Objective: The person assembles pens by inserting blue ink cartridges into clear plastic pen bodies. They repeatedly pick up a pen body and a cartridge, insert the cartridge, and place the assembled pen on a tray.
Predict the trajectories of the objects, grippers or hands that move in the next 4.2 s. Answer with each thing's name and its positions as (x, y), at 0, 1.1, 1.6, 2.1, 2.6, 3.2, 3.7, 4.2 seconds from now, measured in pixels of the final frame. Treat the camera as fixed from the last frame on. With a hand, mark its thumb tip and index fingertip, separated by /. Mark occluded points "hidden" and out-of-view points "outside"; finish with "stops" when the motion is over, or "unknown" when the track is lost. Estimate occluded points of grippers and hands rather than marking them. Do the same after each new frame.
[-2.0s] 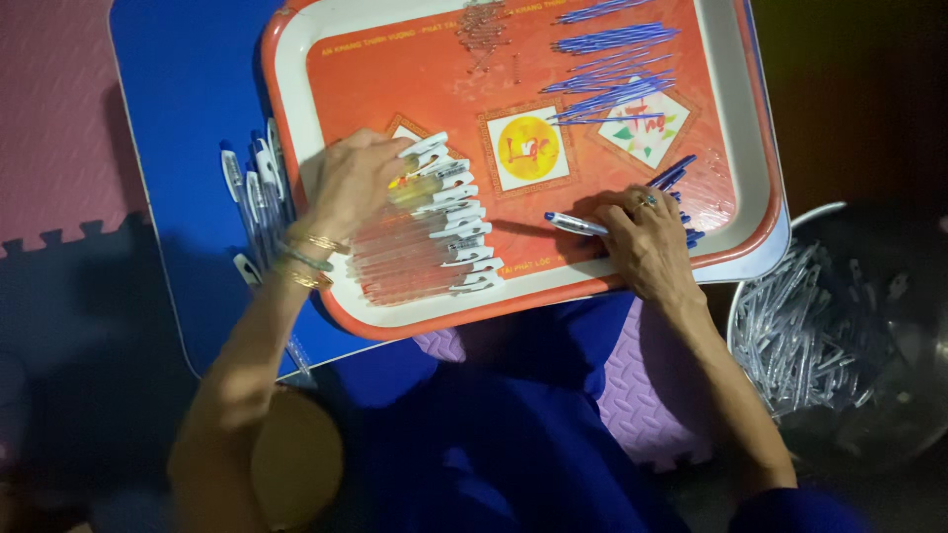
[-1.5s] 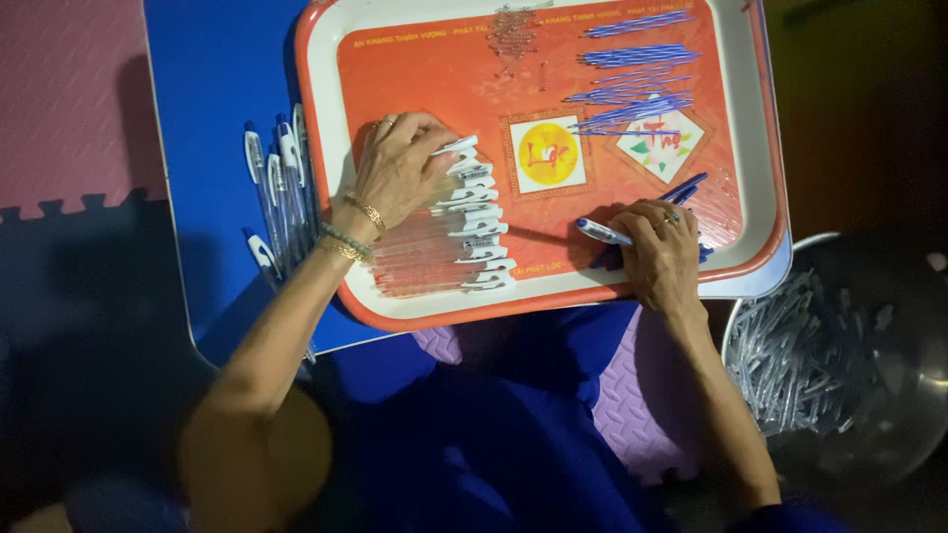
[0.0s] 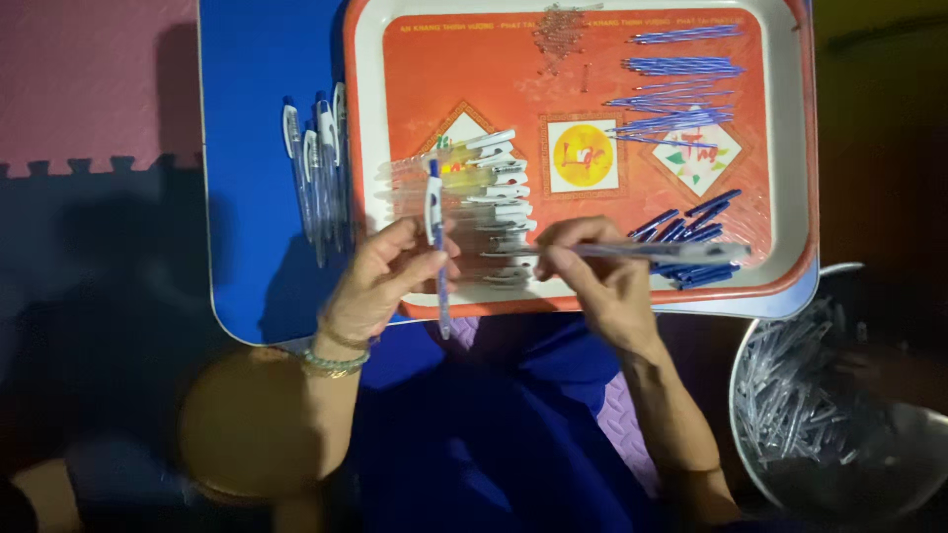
clear pen with white clip and blue button: (637, 252) (597, 248) (579, 304) (658, 200) (590, 160) (653, 148) (690, 207) (581, 206)
clear pen body with white clip: (438, 249) (483, 259) (489, 264) (501, 284) (507, 318) (509, 342) (505, 341) (501, 337)
dark blue pen plunger: (434, 169) (486, 192) (490, 191) (521, 213) (549, 234) (596, 217) (661, 227) hidden
left hand: (444, 257)/(450, 227) (501, 272)/(503, 239) (508, 269)/(502, 252) (507, 287)/(515, 265) (516, 326)/(536, 260) (517, 346)/(547, 273) (513, 344)/(544, 271) (513, 339)/(542, 265)
right hand: (551, 246)/(553, 246) (510, 244)/(523, 239) (506, 261)/(515, 254) (577, 219)/(541, 221) (568, 194)/(555, 208) (630, 179)/(614, 182) (670, 231)/(683, 222) (557, 231)/(551, 239)

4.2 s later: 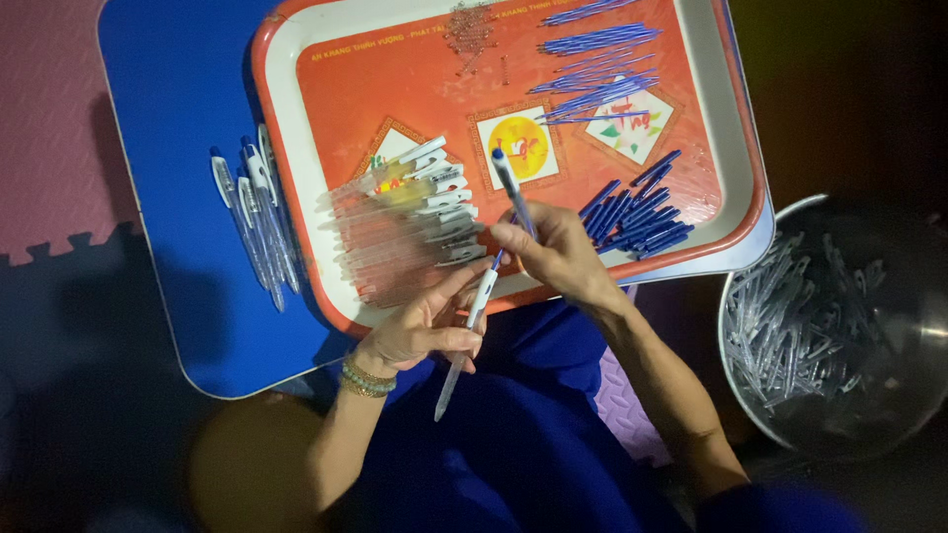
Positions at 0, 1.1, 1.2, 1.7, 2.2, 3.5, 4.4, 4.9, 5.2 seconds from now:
clear pen with white clip and blue button: (515, 200) (690, 87) (697, 98) (705, 116) (698, 126) (625, 158) (630, 195) (576, 202) (576, 208)
clear pen body with white clip: (465, 343) (465, 103) (464, 99) (423, 81) (399, 149) (384, 159) stops
clear pen body with white clip: (237, 216) (237, 216) (237, 216) (237, 216) (237, 216) (242, 210) (380, 223) (444, 241) (446, 241)
thin blue ink cartridge: (499, 258) (598, 124) (595, 123) (595, 123) (595, 123) hidden hidden hidden hidden
dark blue pen plunger: hidden hidden hidden hidden hidden (232, 152) (347, 132) (454, 147) (462, 152)
left hand: (476, 344)/(493, 264) (465, 84)/(463, 66) (462, 76)/(460, 63) (414, 86)/(420, 64) (384, 160)/(402, 141) (254, 211)/(225, 182) (377, 218)/(387, 178) (441, 233)/(463, 207) (444, 232)/(467, 211)
right hand: (496, 229)/(495, 237) (664, 114)/(670, 89) (671, 123)/(673, 102) (676, 140)/(680, 118) (670, 148)/(681, 126) (611, 179)/(628, 154) (592, 186)/(556, 199) (494, 204)/(509, 198) (492, 210)/(505, 207)

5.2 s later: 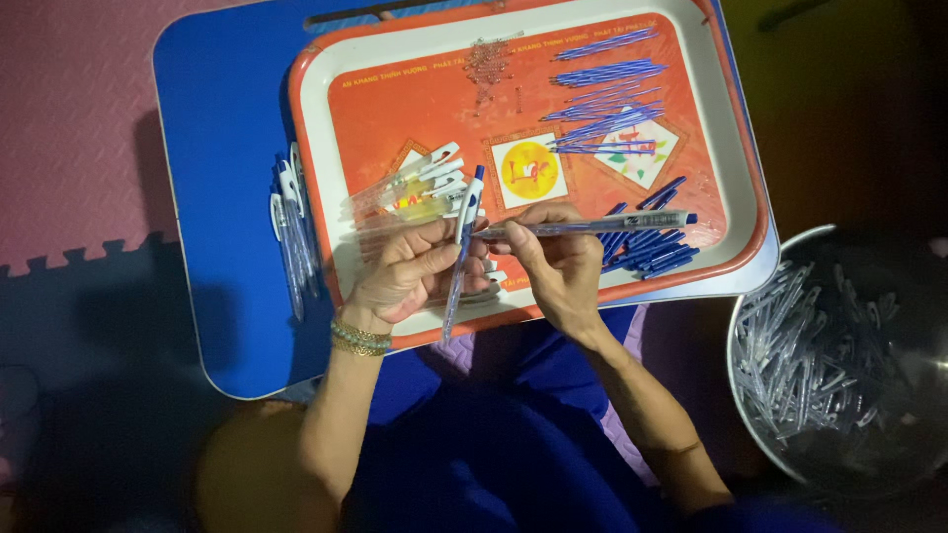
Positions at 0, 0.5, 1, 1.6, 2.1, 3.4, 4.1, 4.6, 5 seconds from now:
clear pen with white clip and blue button: (585, 227) (585, 239) (588, 248) (615, 181) (587, 158) (716, 172) (629, 171) (703, 92) (662, 167)
clear pen body with white clip: (462, 255) (466, 255) (474, 261) (486, 286) (494, 329) (501, 342) (500, 339) (500, 340) (497, 331)
dark blue pen plunger: (480, 173) (477, 183) (480, 188) (507, 213) (533, 236) (664, 197) hidden hidden hidden
thin blue ink cartridge: hidden hidden hidden hidden hidden (573, 240) (564, 247) (620, 146) (623, 137)
left hand: (460, 247)/(483, 228) (467, 259)/(486, 236) (487, 265)/(495, 238) (489, 290)/(503, 257) (505, 324)/(523, 248) (510, 338)/(537, 277) (511, 335)/(537, 273) (508, 336)/(537, 276) (503, 328)/(528, 264)
right hand: (506, 226)/(519, 224) (506, 235)/(516, 233) (506, 239)/(512, 236) (546, 201)/(523, 210) (554, 183)/(539, 202) (674, 188)/(666, 200) (597, 195)/(588, 224) (666, 114)/(652, 146) (625, 187)/(603, 187)

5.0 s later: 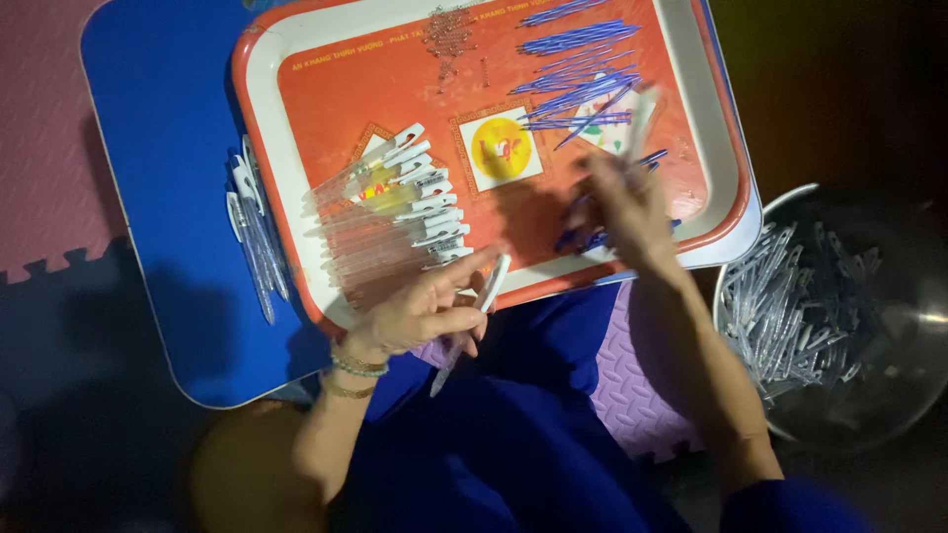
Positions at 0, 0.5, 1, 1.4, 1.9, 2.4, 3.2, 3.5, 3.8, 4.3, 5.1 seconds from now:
clear pen with white clip and blue button: (637, 136) (524, 197) (533, 90) (477, 25) (485, 24) (590, 79) (617, 141) (557, 187) (517, 198) (514, 211) (550, 245)
clear pen body with white clip: (471, 324) (489, 243) hidden hidden hidden hidden hidden hidden hidden hidden hidden
clear pen body with white clip: (250, 255) (250, 255) (250, 255) (250, 255) (250, 255) (250, 255) (211, 251) (309, 244) (377, 250) (392, 251) (412, 250)
dark blue pen plunger: hidden hidden hidden hidden hidden hidden (179, 180) (287, 158) (374, 169) (388, 176) (413, 173)
left hand: (480, 318)/(502, 249) (477, 227)/(476, 226) (369, 176)/(387, 154) (363, 169)/(386, 144) (323, 171)/(337, 117) (260, 249)/(231, 219) (243, 250)/(223, 222) (322, 245)/(332, 211) (388, 254)/(403, 215) (413, 258)/(422, 223) (431, 258)/(429, 235)
right hand: (599, 161)/(578, 161) (489, 188)/(483, 213) (500, 115)/(496, 109) (465, 55)/(463, 56) (474, 56)/(472, 62) (556, 109)/(545, 95) (609, 122)/(561, 162) (520, 168)/(502, 202) (432, 223)/(444, 209) (429, 226)/(445, 217) (453, 226)/(447, 220)

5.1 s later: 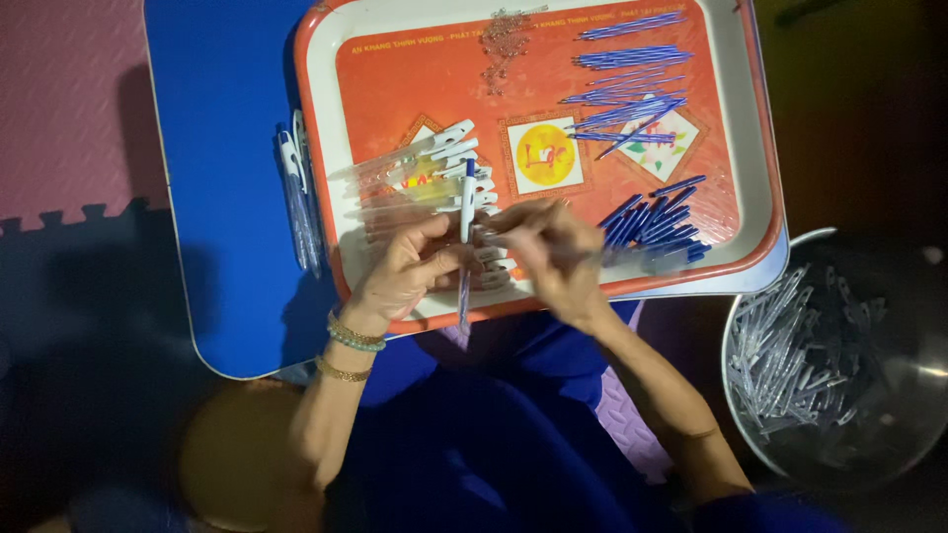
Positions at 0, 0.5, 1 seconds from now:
clear pen with white clip and blue button: (600, 253) (541, 134) (611, 102)
clear pen body with white clip: (467, 241) (481, 294) (481, 315)
dark blue pen plunger: (470, 167) (513, 211) (548, 186)
left hand: (476, 252)/(475, 230) (493, 292)/(509, 237) (490, 313)/(514, 237)
right hand: (506, 223)/(498, 216) (515, 170)/(509, 192) (578, 133)/(566, 147)

